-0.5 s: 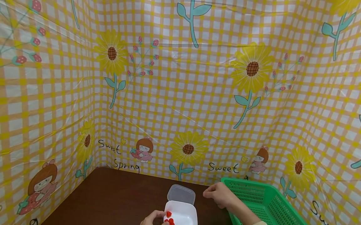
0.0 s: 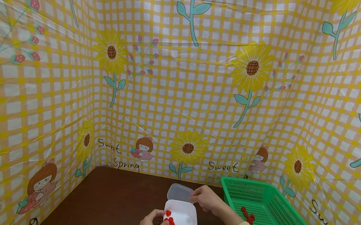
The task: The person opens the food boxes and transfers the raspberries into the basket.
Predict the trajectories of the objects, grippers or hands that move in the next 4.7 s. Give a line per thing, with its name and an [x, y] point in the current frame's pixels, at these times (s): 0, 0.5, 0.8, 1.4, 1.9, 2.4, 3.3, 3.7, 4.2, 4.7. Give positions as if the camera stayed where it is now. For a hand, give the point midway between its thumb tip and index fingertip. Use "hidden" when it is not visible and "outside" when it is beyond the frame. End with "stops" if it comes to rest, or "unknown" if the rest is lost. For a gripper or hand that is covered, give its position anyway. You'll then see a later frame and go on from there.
red raspberry: [168, 213] [168, 213] [168, 213] [168, 213] [167, 214] [167, 216] [167, 218] [171, 213] [175, 207] [189, 201]
right hand: [198, 198] [188, 204] [183, 208] [180, 211] [178, 213] [178, 214] [178, 215] [180, 212] [185, 206] [198, 199]

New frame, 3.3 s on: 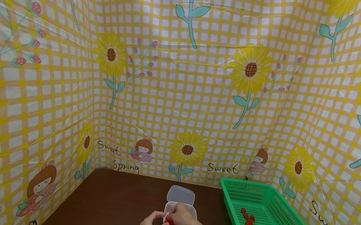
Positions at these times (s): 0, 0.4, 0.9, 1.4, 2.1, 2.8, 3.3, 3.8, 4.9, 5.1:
red raspberry: [167, 219] [170, 214] [175, 208] [189, 202] [210, 194] [235, 199] [243, 210] hidden [259, 224] [259, 224]
right hand: [178, 216] [179, 213] [185, 207] [198, 200] [219, 193] [247, 196] [258, 207] [264, 214] [241, 199] [235, 196]

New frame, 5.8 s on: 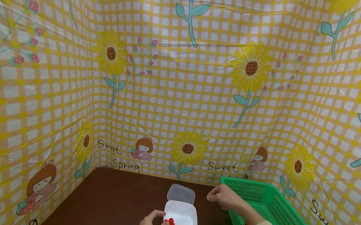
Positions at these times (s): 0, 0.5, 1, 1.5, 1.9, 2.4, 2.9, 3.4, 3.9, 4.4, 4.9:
red raspberry: [171, 220] [171, 220] [171, 220] [171, 220] [171, 220] [171, 220] [171, 222] [171, 224] [172, 224] [172, 208] [186, 193]
right hand: [216, 195] [205, 200] [195, 203] [189, 204] [186, 207] [182, 212] [180, 217] [180, 220] [180, 217] [181, 207] [195, 191]

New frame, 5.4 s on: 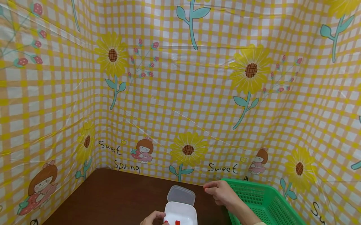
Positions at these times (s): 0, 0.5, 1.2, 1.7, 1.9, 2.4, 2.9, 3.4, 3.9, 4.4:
red raspberry: [206, 189] [225, 194] [244, 210] [251, 218] [253, 220] hidden hidden hidden hidden hidden
right hand: [213, 186] [233, 191] [254, 208] [265, 216] [266, 220] [260, 212] [238, 199] [224, 194] [208, 199] [197, 204]

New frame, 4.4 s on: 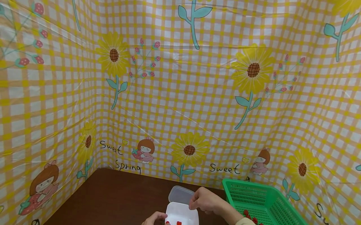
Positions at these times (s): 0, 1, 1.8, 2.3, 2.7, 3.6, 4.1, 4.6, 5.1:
red raspberry: [179, 223] [179, 223] [175, 221] [172, 220] [170, 220] [170, 219] [176, 211] [190, 200] [208, 196]
right hand: [199, 205] [192, 217] [190, 220] [187, 220] [183, 220] [182, 219] [186, 211] [200, 200] [218, 195]

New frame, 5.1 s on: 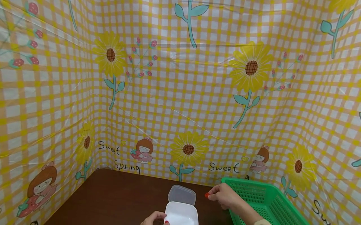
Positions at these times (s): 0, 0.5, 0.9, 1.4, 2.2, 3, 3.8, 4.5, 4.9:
red raspberry: [207, 195] [224, 195] [235, 198] [248, 207] [257, 221] hidden hidden hidden hidden
right hand: [217, 194] [235, 194] [245, 197] [259, 207] [268, 215] [256, 204] [235, 195] [216, 197] [206, 202]

